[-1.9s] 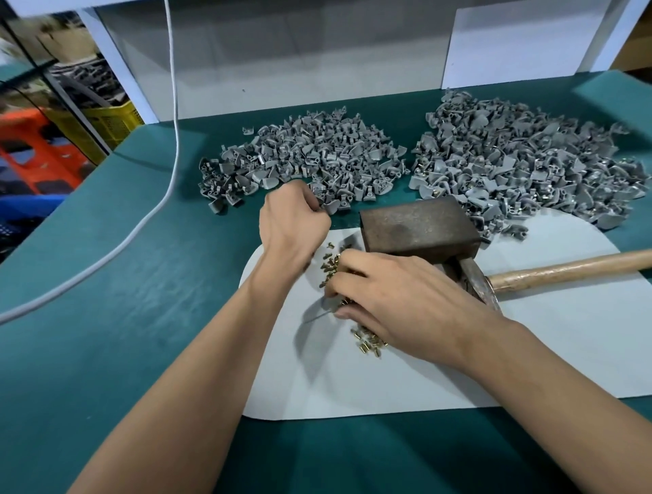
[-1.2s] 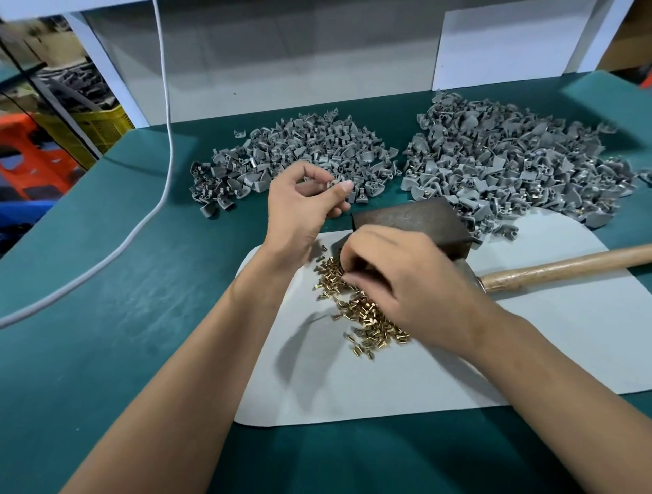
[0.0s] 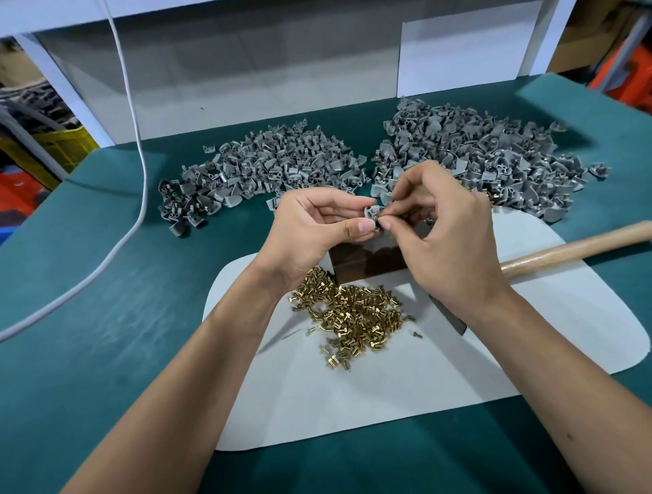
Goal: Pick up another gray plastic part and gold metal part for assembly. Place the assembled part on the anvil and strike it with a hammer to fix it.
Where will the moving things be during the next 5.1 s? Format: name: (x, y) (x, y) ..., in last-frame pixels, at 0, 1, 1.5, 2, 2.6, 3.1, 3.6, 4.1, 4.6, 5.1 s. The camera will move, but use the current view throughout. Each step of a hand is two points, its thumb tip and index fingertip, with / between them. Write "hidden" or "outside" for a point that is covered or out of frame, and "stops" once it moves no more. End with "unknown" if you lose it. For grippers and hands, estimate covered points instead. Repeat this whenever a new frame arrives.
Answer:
wooden-handled hammer: (530, 265) (530, 265) (530, 265) (530, 265) (460, 286) (446, 199) (396, 189) (405, 154) (399, 189) (399, 157)
gray plastic clip: (373, 214) (377, 209) (389, 204) (390, 210) (377, 226) stops
small gold rivet: (380, 219) (382, 205) (393, 205) (394, 209) (375, 223) stops
left hand: (370, 231)/(371, 206) (369, 210)/(374, 197) (386, 225)/(380, 206) (394, 232)/(388, 212) (371, 225)/(367, 221) (363, 232)/(361, 230) stops
right hand: (384, 217)/(398, 195) (398, 202)/(394, 200) (406, 200)/(404, 200) (406, 208)/(402, 209) (462, 294)/(454, 275) (440, 211)/(448, 224) (402, 200)/(419, 215) (401, 174)/(406, 181) (405, 195)/(419, 201) (399, 175)/(410, 180)

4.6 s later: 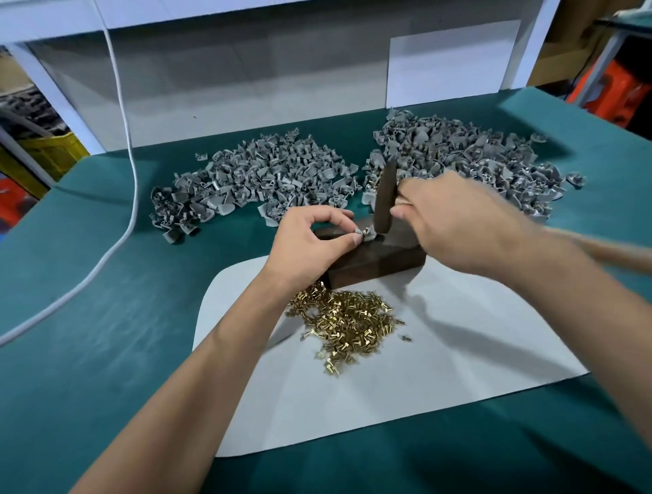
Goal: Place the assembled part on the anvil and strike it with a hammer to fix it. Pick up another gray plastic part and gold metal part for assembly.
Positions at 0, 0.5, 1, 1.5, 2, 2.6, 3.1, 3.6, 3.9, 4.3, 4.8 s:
wooden-handled hammer: (389, 198) (389, 166) (389, 200) (464, 272) (505, 260) stops
gray plastic clip: (368, 234) (368, 232) (368, 233) (371, 237) (370, 217) hidden hidden hidden hidden hidden hidden
gray plastic clip: hidden hidden hidden hidden hidden (294, 225) (288, 212) (283, 213) (275, 211) (289, 206) (362, 215)
left hand: (356, 238)/(354, 237) (356, 238)/(353, 236) (356, 238)/(354, 238) (359, 237)/(361, 242) (333, 210)/(342, 215) (293, 227)/(287, 224) (287, 215)/(282, 213) (296, 217)/(288, 205) (291, 209)/(282, 208) (298, 196)/(299, 203) (358, 201)/(362, 192)
right hand: (395, 203)/(408, 209) (388, 184)/(399, 188) (391, 205)/(401, 211) (447, 296)/(440, 281) (367, 226)/(373, 220) (411, 196)/(435, 216) (307, 363)/(312, 348) (318, 357)/(310, 358) (323, 360)/(320, 361) (319, 284)/(321, 281) (371, 220)/(363, 208)

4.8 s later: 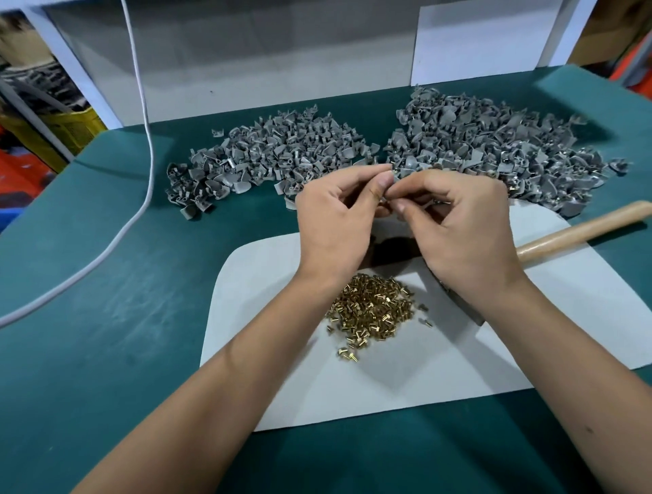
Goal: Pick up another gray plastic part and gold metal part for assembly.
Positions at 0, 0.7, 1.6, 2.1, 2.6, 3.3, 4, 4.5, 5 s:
gray plastic clip: (385, 196) (398, 191) (391, 193) (394, 197) (390, 192) (404, 187) (404, 195) (404, 193) (389, 196)
small gold rivet: (388, 203) (403, 191) (399, 197) (401, 203) (397, 197) (410, 189) (408, 196) (409, 194) (401, 204)
left hand: (381, 180)/(386, 170) (381, 190)/(402, 172) (392, 212)/(390, 184) (397, 218)/(389, 193) (395, 212)/(386, 190) (399, 207)/(397, 182) (402, 212)/(404, 198) (403, 211)/(401, 199) (399, 208)/(388, 177)
right hand: (396, 201)/(387, 186) (408, 197)/(417, 181) (406, 194)/(412, 182) (408, 203)/(415, 193) (406, 195)/(414, 188) (421, 188)/(419, 187) (420, 197)/(418, 197) (419, 197)/(415, 197) (446, 224)/(441, 223)

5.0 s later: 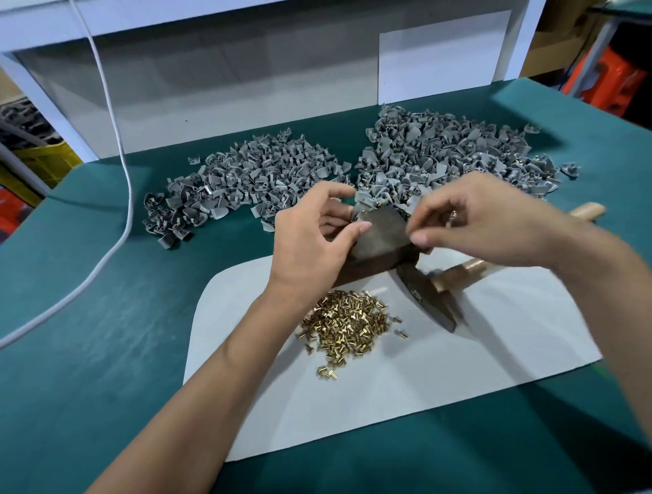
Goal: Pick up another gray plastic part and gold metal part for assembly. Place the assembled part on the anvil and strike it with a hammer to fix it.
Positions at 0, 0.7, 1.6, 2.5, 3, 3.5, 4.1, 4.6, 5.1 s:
wooden-handled hammer: (479, 267) (404, 190) (379, 186) (374, 192) (397, 215) (456, 274) (496, 252) stops
gray plastic clip: (358, 215) (365, 236) (365, 234) (364, 235) (364, 234) (370, 236) (414, 203) hidden hidden
small gold rivet: (370, 222) (363, 234) (361, 233) (361, 234) (361, 233) (367, 235) hidden hidden hidden
left hand: (368, 226)/(355, 198) (354, 242)/(352, 238) (354, 241)/(352, 239) (353, 242)/(351, 240) (353, 243)/(353, 240) (357, 240)/(360, 239) (302, 219)/(299, 213) (284, 238)/(289, 227) (284, 234)/(277, 218)
right hand: (411, 238)/(406, 238) (410, 202)/(429, 224) (389, 184)/(399, 193) (381, 188)/(392, 195) (397, 230)/(400, 227) (425, 258)/(424, 250) (406, 205)/(410, 186) (312, 372)/(316, 350) (313, 356)/(317, 352)

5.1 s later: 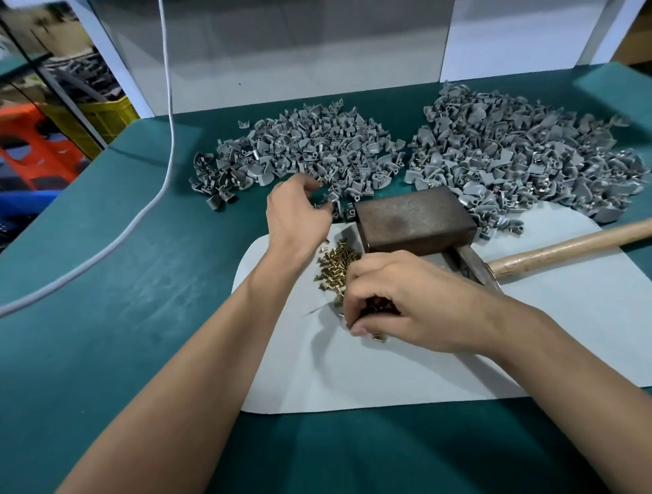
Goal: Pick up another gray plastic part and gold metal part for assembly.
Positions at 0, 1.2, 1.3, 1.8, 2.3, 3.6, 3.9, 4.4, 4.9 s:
gray plastic clip: hidden (391, 170) (394, 170) (403, 176) (420, 193) (422, 193) (434, 182) (429, 196) (425, 194)
small gold rivet: hidden (456, 195) (459, 194) (457, 187) (427, 197) (427, 187) (438, 183) (435, 195) (429, 194)
left hand: (328, 206)/(323, 189) (383, 175)/(385, 166) (386, 172)/(385, 167) (400, 192)/(402, 162) (409, 211)/(416, 181) (407, 191)/(416, 181) (426, 202)/(424, 177) (423, 212)/(423, 195) (424, 206)/(419, 190)
right hand: (349, 328)/(354, 325) (462, 198)/(458, 187) (463, 198)/(459, 187) (459, 192)/(464, 178) (431, 198)/(446, 178) (439, 189)/(438, 182) (450, 179)/(447, 180) (447, 194)/(443, 193) (442, 193)/(431, 193)

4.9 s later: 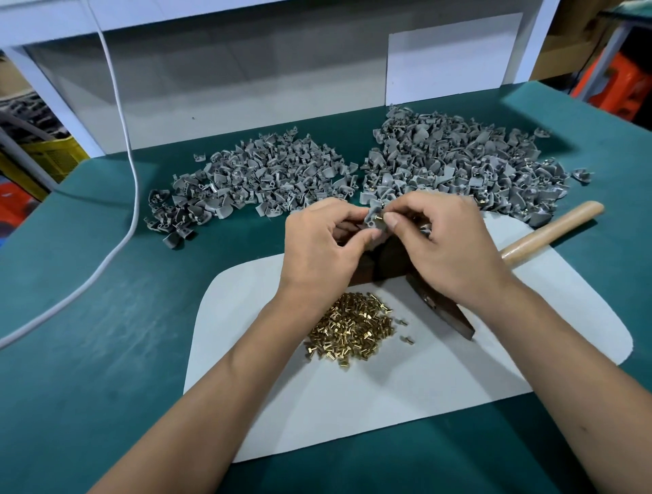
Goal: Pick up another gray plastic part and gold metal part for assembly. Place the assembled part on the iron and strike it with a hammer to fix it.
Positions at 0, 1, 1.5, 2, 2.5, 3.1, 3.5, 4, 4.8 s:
wooden-handled hammer: (511, 255) (396, 202) (387, 168) (384, 196) (383, 171) (377, 176) (378, 197) (455, 272) (516, 254)
gray plastic clip: (375, 217) (366, 233) (366, 232) (366, 234) (365, 233) (365, 233) (362, 236) (363, 234) (390, 215)
small gold rivet: (379, 217) (364, 231) (363, 231) (363, 233) (362, 232) (362, 232) (360, 234) (361, 231) hidden
left hand: (376, 228)/(370, 213) (356, 238)/(352, 236) (357, 239)/(352, 235) (356, 240)/(353, 235) (356, 241)/(352, 235) (358, 240)/(353, 235) (355, 240)/(353, 235) (356, 237)/(356, 233) (319, 205)/(328, 209)
right hand: (390, 216)/(380, 216) (401, 207)/(416, 232) (393, 170)/(409, 194) (388, 202)/(406, 214) (382, 184)/(390, 193) (376, 183)/(389, 191) (377, 204)/(395, 212) (439, 295)/(433, 274) (383, 223)/(388, 203)

